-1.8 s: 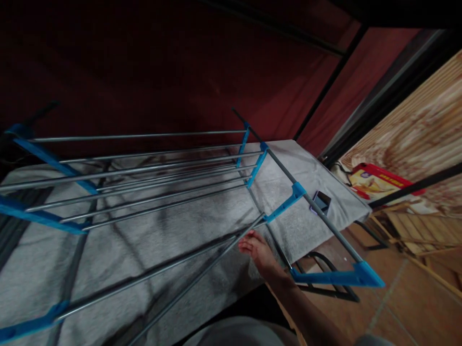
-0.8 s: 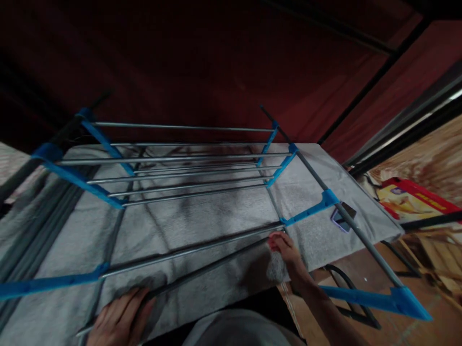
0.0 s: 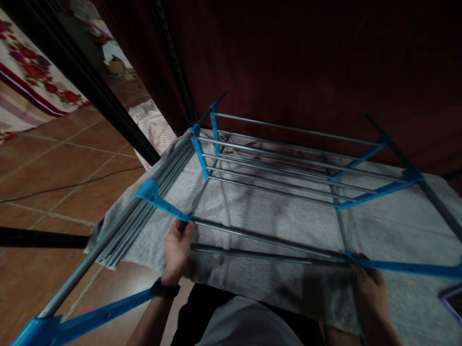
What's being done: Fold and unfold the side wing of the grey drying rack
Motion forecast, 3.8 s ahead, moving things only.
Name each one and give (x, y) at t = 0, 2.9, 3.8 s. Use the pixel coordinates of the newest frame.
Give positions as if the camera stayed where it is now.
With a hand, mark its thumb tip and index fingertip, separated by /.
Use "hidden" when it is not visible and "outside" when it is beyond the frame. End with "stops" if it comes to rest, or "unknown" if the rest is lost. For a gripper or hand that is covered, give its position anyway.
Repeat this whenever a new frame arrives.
left hand: (192, 222)/(190, 219) (163, 192)/(163, 183) (189, 219)/(187, 222)
right hand: (351, 261)/(355, 257) (396, 258)/(402, 251) (353, 264)/(350, 264)

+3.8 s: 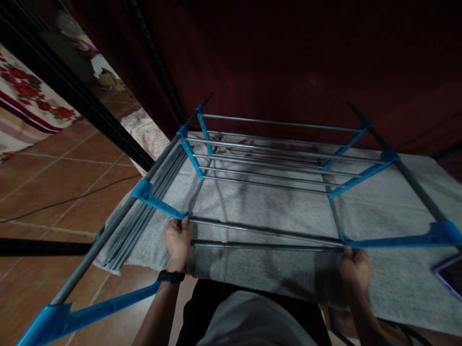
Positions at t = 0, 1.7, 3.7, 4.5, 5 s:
grey metal rod: (278, 151) (278, 151) (265, 148) (265, 152) (275, 160)
left hand: (186, 218)/(185, 222) (210, 228)/(206, 218) (222, 220)/(228, 218) unknown
right hand: (347, 248)/(346, 249) (344, 252)/(346, 245) (283, 156)/(278, 156) (282, 159)/(272, 158) (285, 165)/(279, 167)

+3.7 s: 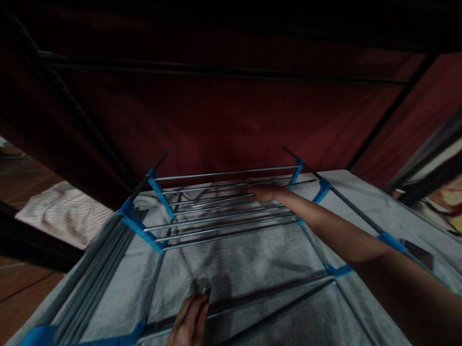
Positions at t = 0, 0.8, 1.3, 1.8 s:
grey drying rack with blue brackets: (235, 240) (244, 241) stops
grey metal rod: (231, 200) (235, 219) (248, 222) (245, 222)
right hand: (250, 199)/(246, 201) (250, 211)/(241, 212) (255, 217)/(249, 220) (253, 220)/(247, 221)

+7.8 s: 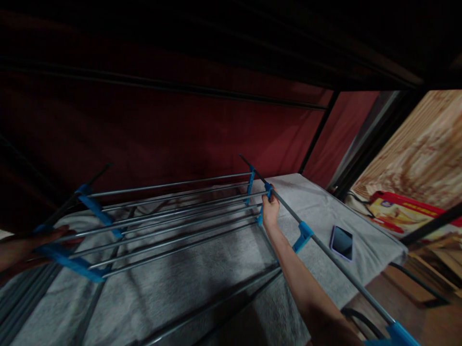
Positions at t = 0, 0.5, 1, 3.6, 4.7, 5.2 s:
grey drying rack with blue brackets: (191, 245) (191, 254) (191, 268) (206, 258) (193, 265) (187, 269)
grey metal rod: (227, 327) (227, 327) (227, 327) (207, 285) (211, 288) (210, 288)

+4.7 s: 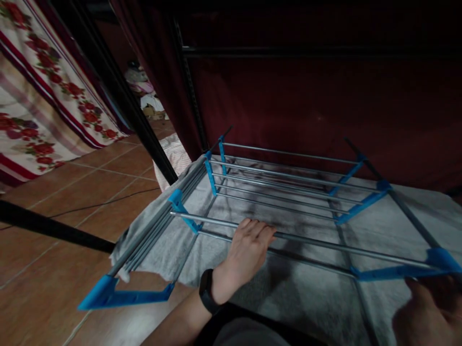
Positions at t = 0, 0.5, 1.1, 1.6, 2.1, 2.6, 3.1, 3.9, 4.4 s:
grey drying rack with blue brackets: (283, 209) (276, 209) (275, 208) (275, 208) (273, 208) stops
grey metal rod: (282, 235) (282, 236) (285, 239) (288, 234) (287, 235) (287, 235) (287, 228) stops
left hand: (274, 238)/(277, 235) (272, 238)/(276, 236) (272, 242)/(281, 238) (272, 239)/(276, 228) (170, 210)/(169, 200) (167, 210)/(168, 197) (170, 206)/(166, 199) (208, 209)/(213, 204) (206, 213)/(213, 208)

